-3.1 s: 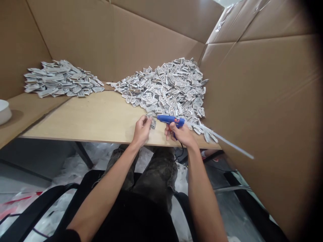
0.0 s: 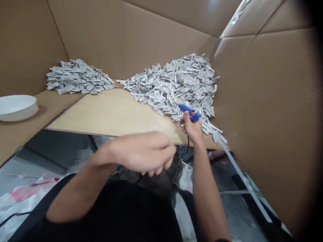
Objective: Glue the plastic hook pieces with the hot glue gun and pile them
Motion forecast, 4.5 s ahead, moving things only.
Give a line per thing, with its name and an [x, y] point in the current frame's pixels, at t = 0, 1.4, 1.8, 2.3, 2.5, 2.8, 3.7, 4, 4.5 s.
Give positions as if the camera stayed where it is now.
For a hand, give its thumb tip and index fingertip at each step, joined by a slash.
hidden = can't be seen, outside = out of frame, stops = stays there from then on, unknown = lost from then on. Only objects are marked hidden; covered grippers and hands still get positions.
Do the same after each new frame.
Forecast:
blue hot glue gun: [190, 113] [173, 115] [183, 114] [182, 114] [181, 114] [180, 113] [180, 113] [178, 113] [177, 114]
grey plastic hook piece: hidden [158, 110] [164, 113] [169, 116] [170, 115] [170, 114] [164, 110] stops
left hand: [158, 160]/[148, 153] [160, 109]/[155, 108] [169, 111]/[164, 109] [173, 118]/[172, 115] [173, 120]/[172, 116] [174, 120]/[172, 116] [170, 109]/[166, 111] [168, 111]/[167, 108] [170, 111]/[168, 108]
right hand: [185, 109]/[180, 122] [166, 120]/[168, 121] [173, 115]/[175, 117] [175, 117]/[175, 115] [175, 117]/[175, 116] [174, 116]/[174, 116] [173, 113]/[171, 118] stops

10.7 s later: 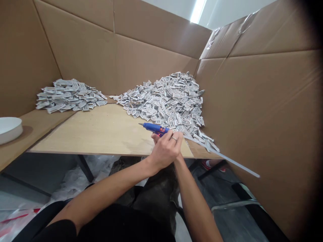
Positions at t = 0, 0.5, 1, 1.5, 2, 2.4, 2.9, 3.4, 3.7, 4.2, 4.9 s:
blue hot glue gun: hidden hidden [173, 125] [172, 127] [156, 127] [156, 128] [167, 125] [166, 124] [161, 125] stops
grey plastic hook piece: hidden hidden hidden [153, 125] [143, 122] [139, 118] [153, 127] [155, 129] [153, 128] [150, 123] [151, 123]

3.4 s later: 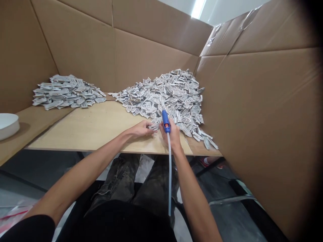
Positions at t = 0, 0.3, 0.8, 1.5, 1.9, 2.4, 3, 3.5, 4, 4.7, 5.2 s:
blue hot glue gun: [166, 121] [160, 122] [162, 121] [162, 122] [162, 122] [164, 121] [164, 121] [163, 121] [159, 121] [166, 119] [167, 119]
grey plastic hook piece: [154, 126] [152, 126] [149, 120] [151, 120] [150, 119] [147, 117] [151, 123] [151, 123] [149, 120] [109, 114] hidden
left hand: [158, 134]/[156, 134] [159, 132]/[156, 134] [150, 117]/[146, 119] [151, 121]/[149, 121] [151, 120]/[148, 122] [149, 118]/[145, 118] [151, 119]/[147, 121] [152, 118]/[147, 121] [151, 116]/[145, 119] [111, 113]/[109, 112] unknown
right hand: [160, 125]/[162, 125] [157, 127]/[159, 128] [158, 124]/[156, 131] [156, 124]/[159, 132] [157, 123]/[157, 128] [158, 122]/[159, 127] [161, 122]/[161, 132] [158, 123]/[160, 132] [154, 124]/[158, 126] [164, 117]/[161, 125] [165, 118]/[162, 126]

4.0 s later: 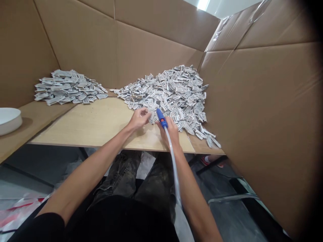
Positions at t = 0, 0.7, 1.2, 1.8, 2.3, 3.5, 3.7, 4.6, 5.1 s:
blue hot glue gun: [161, 118] [170, 116] [170, 116] [173, 118] [173, 117] [182, 116] [182, 115] [175, 116] [171, 119]
grey plastic hook piece: [152, 117] [112, 110] hidden hidden hidden hidden hidden hidden hidden
grey plastic hook piece: hidden hidden hidden hidden hidden [165, 118] [165, 118] [155, 118] [155, 118]
left hand: [154, 113]/[148, 116] [113, 110]/[111, 109] unknown
right hand: [157, 121]/[161, 123] [167, 114]/[164, 122] [168, 115]/[165, 123] [166, 116]/[167, 123] [163, 122]/[167, 125] [171, 117]/[175, 119] [173, 116]/[174, 119] [171, 117]/[167, 122] [169, 120]/[166, 127]

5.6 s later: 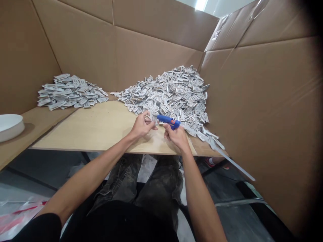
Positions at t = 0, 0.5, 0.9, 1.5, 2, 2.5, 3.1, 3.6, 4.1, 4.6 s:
blue hot glue gun: [168, 120] [159, 122] [169, 122] [170, 122] [170, 122] [169, 122] [164, 123] [181, 116] [186, 116] [179, 117]
grey plastic hook piece: [152, 119] [149, 117] [152, 121] [154, 123] [154, 123] [154, 122] [153, 123] [151, 121] [122, 119] [72, 80]
left hand: [160, 123]/[152, 118] [158, 122]/[150, 117] [154, 118]/[151, 119] [156, 119]/[152, 122] [156, 119]/[153, 121] [156, 119]/[152, 121] [155, 117]/[150, 120] [154, 117]/[150, 120] [124, 118]/[120, 117] [85, 82]/[75, 81]
right hand: [163, 122]/[164, 132] [154, 125]/[159, 127] [165, 122]/[165, 131] [165, 122]/[167, 133] [165, 122]/[167, 133] [164, 123]/[169, 136] [156, 125]/[163, 131] [175, 113]/[173, 122] [180, 112]/[178, 121] [172, 115]/[170, 124]

